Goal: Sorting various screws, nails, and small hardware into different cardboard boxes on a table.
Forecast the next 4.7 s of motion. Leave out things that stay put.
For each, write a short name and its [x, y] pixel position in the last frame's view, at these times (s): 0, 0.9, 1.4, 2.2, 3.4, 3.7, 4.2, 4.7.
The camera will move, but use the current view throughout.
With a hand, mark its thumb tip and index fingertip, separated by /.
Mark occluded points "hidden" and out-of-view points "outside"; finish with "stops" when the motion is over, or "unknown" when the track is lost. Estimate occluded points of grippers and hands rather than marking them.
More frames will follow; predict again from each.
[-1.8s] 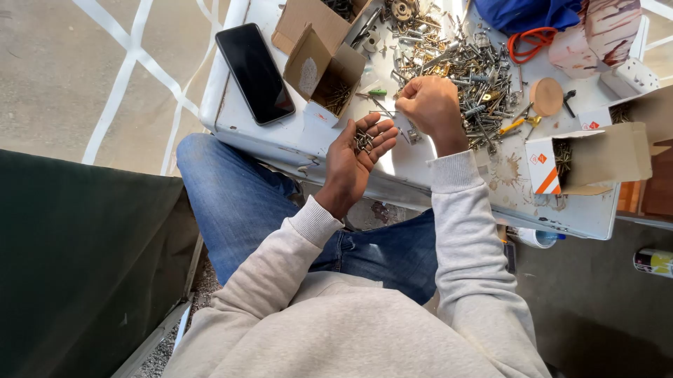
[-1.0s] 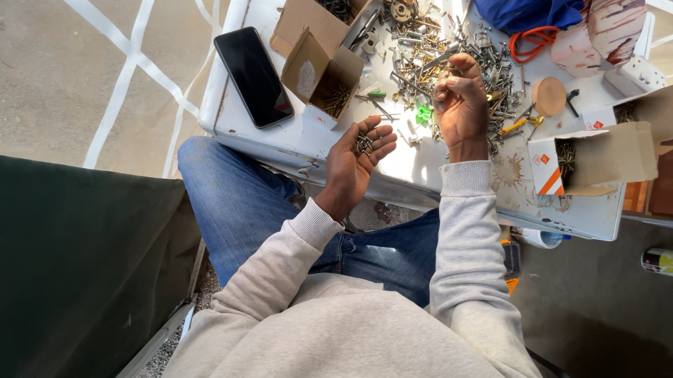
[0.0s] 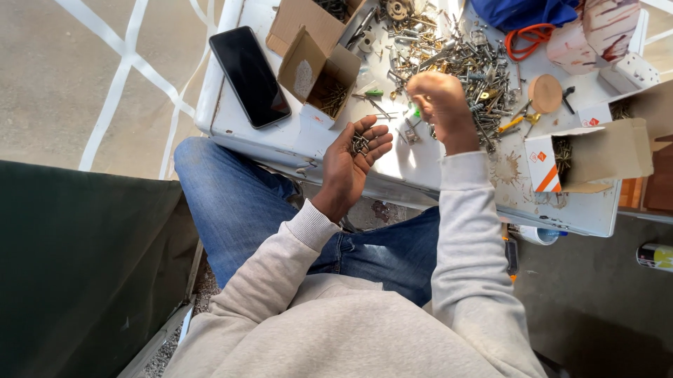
handful of small screws: [359, 145] [360, 144] [364, 146] [363, 145] outside outside outside hidden
left hand: [349, 124]/[374, 119] [350, 123]/[374, 119] [355, 125]/[378, 122] [349, 126]/[377, 113] outside outside outside outside/[456, 3]
right hand: [409, 86]/[417, 98] [366, 89]/[367, 93] [462, 70]/[420, 75] [498, 126]/[435, 112] [455, 149]/[428, 151] [444, 149]/[425, 155] [439, 146]/[426, 151] [449, 144]/[435, 153]

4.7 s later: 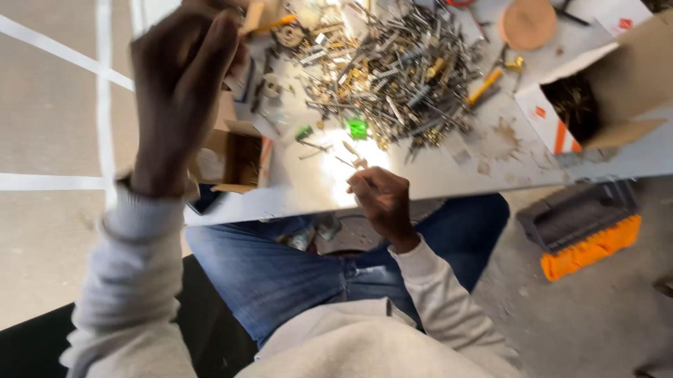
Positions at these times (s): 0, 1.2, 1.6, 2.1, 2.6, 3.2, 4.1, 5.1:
left hand: [231, 14]/[236, 68] [337, 170]/[342, 170] [333, 168]/[338, 164] [332, 171]/[338, 166] [331, 172]/[335, 167] [329, 171]/[335, 169] [326, 167]/[329, 162] [274, 158]/[301, 157]
right hand: [355, 178]/[351, 188] [450, 95]/[454, 98] [430, 132]/[427, 121] [401, 121]/[406, 116] [368, 169]/[367, 167] [426, 159]/[426, 166] [435, 122]/[437, 123] [459, 128]/[464, 130]

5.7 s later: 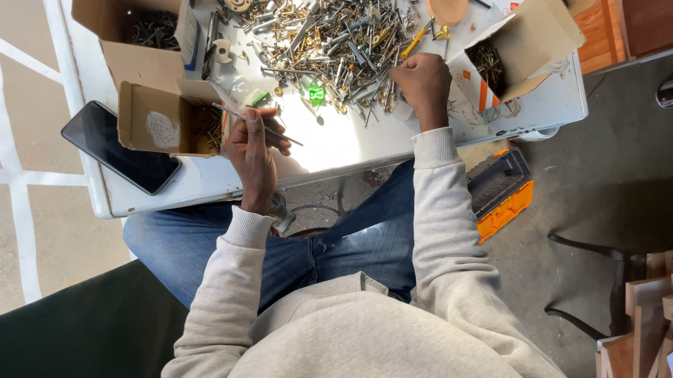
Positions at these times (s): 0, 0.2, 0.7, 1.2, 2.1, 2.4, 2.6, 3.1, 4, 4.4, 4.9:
long dark drill bit: [258, 125] [255, 125] [259, 124] [262, 121] [256, 125] [258, 133] [270, 146] [264, 146] [263, 150] stops
thin metal drill bit: [391, 88] [389, 85] [363, 90] [291, 123] [258, 120] hidden hidden hidden hidden hidden hidden
left hand: [251, 114]/[276, 113] [249, 114]/[274, 113] [254, 114]/[275, 110] [276, 114]/[284, 108] [251, 113]/[269, 115] [263, 129]/[260, 130] [252, 127]/[260, 145] [240, 118]/[255, 144] [236, 119]/[254, 143] stops
right hand: [398, 76]/[398, 83] [390, 69]/[396, 72] [362, 79]/[361, 80] [285, 126]/[286, 120] [409, 80]/[410, 75] [411, 77]/[414, 69] [385, 76]/[387, 71] [403, 85]/[404, 84] [385, 50]/[381, 51] [335, 68]/[351, 73] [350, 54]/[345, 60]

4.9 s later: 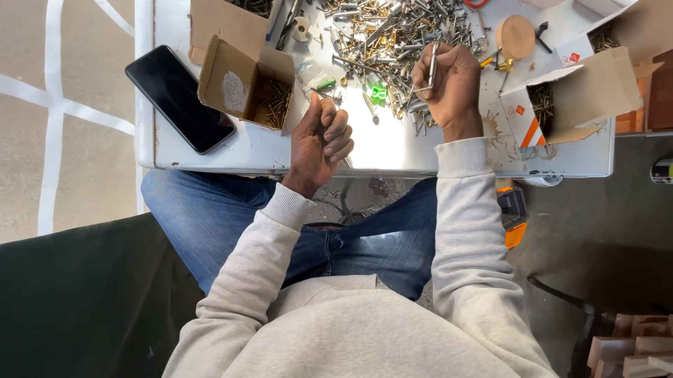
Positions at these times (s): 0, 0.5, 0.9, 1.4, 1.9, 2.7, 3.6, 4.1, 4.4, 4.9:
short silver drill bit: [432, 65] [410, 64] [416, 50] hidden hidden hidden hidden hidden hidden hidden
right hand: [438, 60]/[432, 65] [408, 39]/[394, 42] [416, 38]/[406, 40] [409, 49]/[412, 69] [394, 83]/[405, 93] [400, 83]/[400, 94] [396, 71]/[401, 79] [390, 62]/[391, 64] [388, 68]/[397, 74] [381, 68]/[398, 80]

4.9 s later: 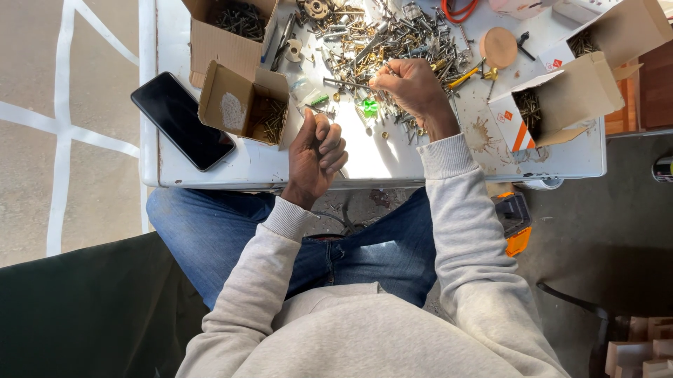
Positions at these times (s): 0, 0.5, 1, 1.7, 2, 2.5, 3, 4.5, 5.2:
long dark drill bit: [326, 144] [325, 145] [329, 140] [354, 130] [349, 150] [347, 153] [339, 147] [346, 159] [421, 129]
short silver drill bit: hidden hidden hidden hidden hidden [489, 112] [501, 119] stops
left hand: [308, 110]/[319, 138] [307, 111]/[318, 138] [349, 112]/[348, 112] [373, 96]/[364, 91] [366, 125]/[364, 122] [363, 132]/[363, 128] [308, 115]/[344, 122] [315, 119]/[337, 137] outside
right hand: [372, 82]/[388, 91] [367, 84]/[370, 86] [355, 126]/[358, 128] [482, 105]/[479, 109] [503, 113]/[500, 108] [493, 125]/[502, 109] [498, 126]/[500, 125] [357, 162]/[355, 167] [417, 144]/[406, 160]

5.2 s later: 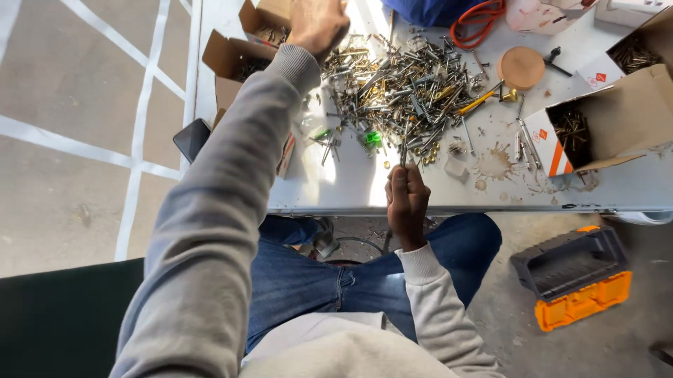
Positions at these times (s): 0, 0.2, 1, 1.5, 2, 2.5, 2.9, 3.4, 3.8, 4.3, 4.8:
long dark drill bit: [404, 155] [409, 162] [435, 147] [412, 192] [380, 191] [392, 201] [396, 203] [380, 189] [366, 178] [350, 163] [327, 169]
translucent plastic case cover: hidden hidden [382, 64] [358, 180] [349, 179] [362, 183] [344, 186] [397, 147] [371, 131] stops
plastic case base with drill bits: hidden hidden [362, 23] [340, 142] [346, 133] [356, 139] [338, 129] [332, 126] [322, 136] [343, 156] [350, 153]
left hand: [342, 10]/[336, 22] [319, 15]/[323, 12] [381, 37]/[367, 52] [373, 177]/[368, 178] [344, 132]/[370, 140] [361, 137]/[387, 143] [328, 119]/[352, 124] [343, 120]/[352, 124] [345, 158]/[353, 141] [326, 144]/[358, 142] [334, 153]/[367, 149]
right hand: [399, 170]/[392, 185] [405, 175]/[395, 190] [428, 153]/[420, 175] [402, 181]/[394, 203] [360, 185]/[366, 210] [370, 193]/[375, 219] [371, 199]/[389, 222] [416, 157]/[430, 186] [404, 140]/[419, 148] [349, 163]/[353, 161] [333, 170]/[333, 163]

